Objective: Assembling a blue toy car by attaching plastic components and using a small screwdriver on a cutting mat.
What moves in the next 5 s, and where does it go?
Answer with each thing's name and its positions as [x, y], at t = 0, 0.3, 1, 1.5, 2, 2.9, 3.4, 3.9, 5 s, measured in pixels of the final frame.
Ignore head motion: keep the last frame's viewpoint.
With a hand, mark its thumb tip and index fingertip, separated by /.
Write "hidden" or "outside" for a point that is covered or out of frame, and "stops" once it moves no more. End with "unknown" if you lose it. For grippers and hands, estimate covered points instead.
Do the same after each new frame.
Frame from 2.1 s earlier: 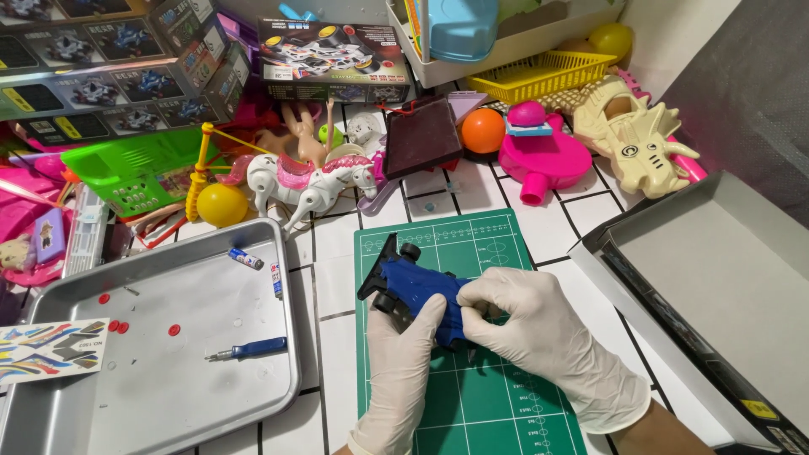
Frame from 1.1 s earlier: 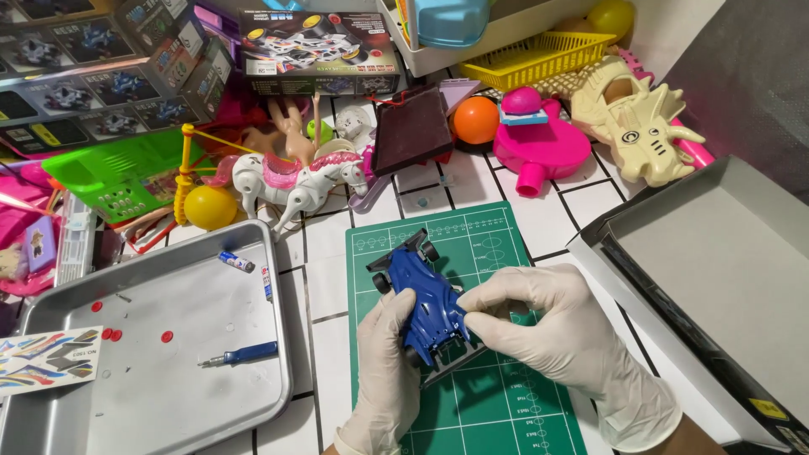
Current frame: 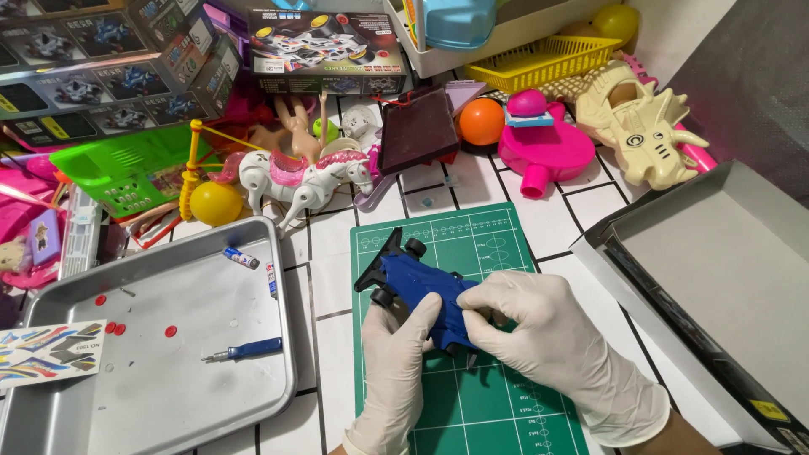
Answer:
blue toy car: [422, 292] [420, 290] [416, 289] [416, 289] [415, 289] [415, 284] [417, 281] [416, 279] [400, 276]
left hand: [433, 296]/[421, 276] [433, 293]/[421, 275] [420, 289]/[412, 273] [423, 292]/[411, 274] [430, 299]/[407, 275] [415, 280]/[413, 268] [441, 292]/[421, 267] [444, 292]/[419, 268] [427, 289]/[406, 263]
right hand: [462, 311]/[460, 311] [462, 300]/[461, 304] [465, 322]/[462, 299] [466, 311]/[462, 308] [468, 302]/[463, 305] [466, 307]/[460, 298] [456, 312]/[453, 303] [461, 298]/[464, 302] [444, 302]/[445, 300]

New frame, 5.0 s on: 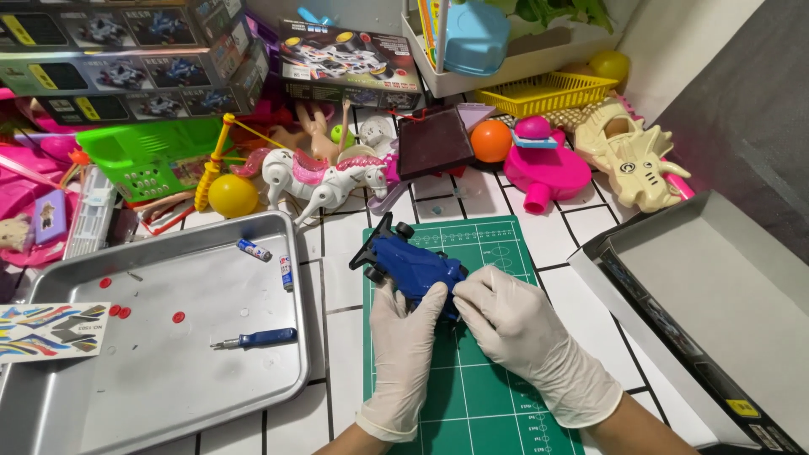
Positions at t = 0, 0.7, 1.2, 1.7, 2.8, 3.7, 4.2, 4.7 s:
blue toy car: [416, 270] [423, 267] [430, 273] [419, 263] [418, 269] [428, 265] [434, 271] [432, 278]
left hand: [442, 283]/[420, 260] [450, 280]/[417, 243] [457, 287]/[426, 245] [434, 271]/[417, 245] [442, 284]/[409, 244] [416, 263]/[437, 245] [422, 274]/[435, 251] [427, 277]/[419, 253]
right hand: [457, 296]/[458, 294] [460, 307]/[469, 289] [470, 305]/[472, 303] [469, 309]/[472, 283] [463, 290]/[465, 296] [502, 259]/[494, 244] [478, 280]/[466, 261] [481, 273]/[469, 257]

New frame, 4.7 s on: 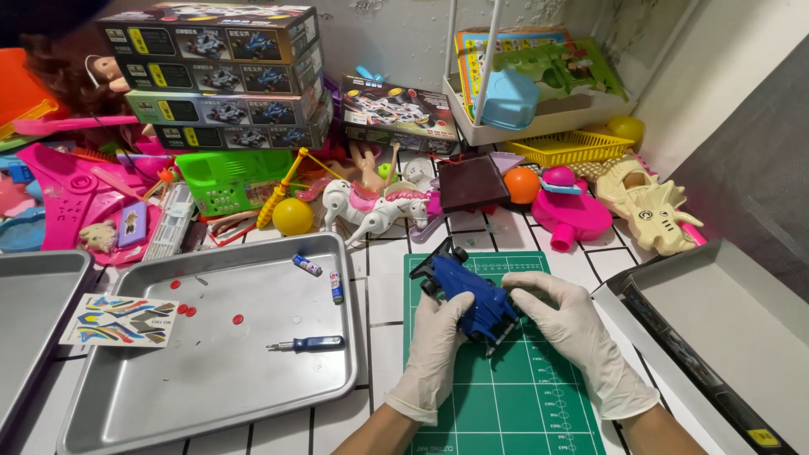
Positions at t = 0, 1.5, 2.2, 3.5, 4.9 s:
blue toy car: [470, 297] [427, 320] [472, 292] [481, 295] [472, 264]
left hand: [469, 294]/[458, 274] [434, 281]/[446, 280] [452, 279]/[454, 263] [438, 270]/[447, 271] [414, 249]/[413, 246]
right hand: [515, 295]/[503, 281] [370, 294]/[352, 280] [503, 306]/[495, 280] [521, 296]/[507, 280] [267, 295]/[258, 300]

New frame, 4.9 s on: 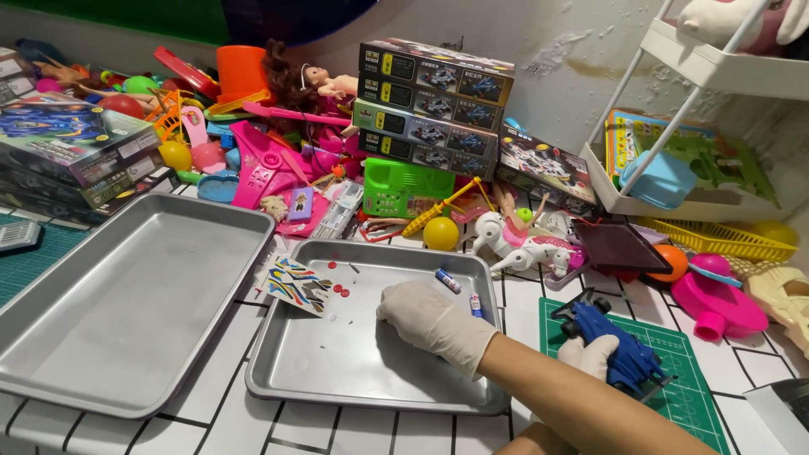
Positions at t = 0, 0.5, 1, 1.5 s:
blue toy car: [614, 345] [603, 349] [669, 414] [620, 434]
small red plastic roller: hidden hidden [724, 358] [661, 390]
left hand: [550, 312]/[545, 308] [574, 326]/[565, 314] [715, 443]/[619, 363] outside/[611, 379]
right hand: [398, 316]/[384, 319] [443, 317]/[417, 314] [716, 355]/[709, 333] [663, 386]/[641, 369]

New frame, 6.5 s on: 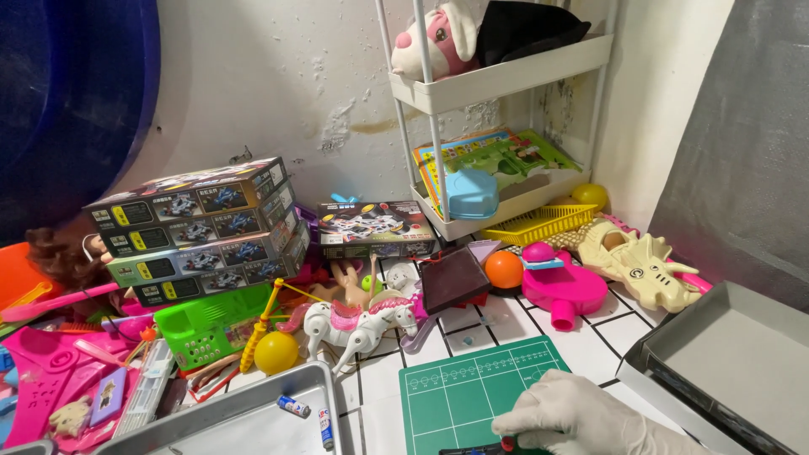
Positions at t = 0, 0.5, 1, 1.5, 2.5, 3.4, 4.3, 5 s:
small red plastic roller: [507, 444] [502, 447] [502, 451] [508, 428] hidden outside outside outside
right hand: [516, 443]/[495, 432] outside/[495, 445] outside/[499, 449] [508, 441]/[492, 412] outside outside/[445, 453] outside outside

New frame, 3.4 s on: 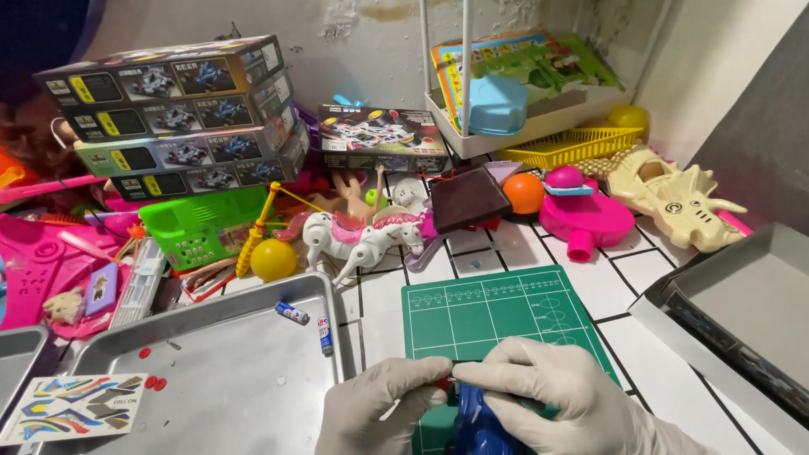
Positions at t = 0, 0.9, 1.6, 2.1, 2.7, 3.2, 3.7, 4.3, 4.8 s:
small blue screwdriver: [487, 377] [485, 391] [510, 400] [526, 406] [554, 388] [542, 314] [522, 317] stops
small red plastic roller: [444, 383] [442, 400] [451, 412] [444, 419] [433, 430] [435, 375] [457, 393] [519, 358] [511, 362]
left hand: [444, 392]/[443, 363] [447, 404]/[442, 380] [456, 413]/[455, 390] [469, 432]/[473, 412] [445, 434]/[433, 417] [430, 384]/[428, 365] [455, 404]/[448, 349] [433, 388]/[439, 351] outside/[479, 426]
right hand: [487, 394]/[456, 367] [486, 413]/[452, 383] [492, 420]/[455, 396] [494, 431]/[462, 424] [504, 405]/[493, 392] [520, 326]/[512, 308] [480, 414]/[458, 386] [516, 365]/[513, 356] [513, 371]/[507, 360]

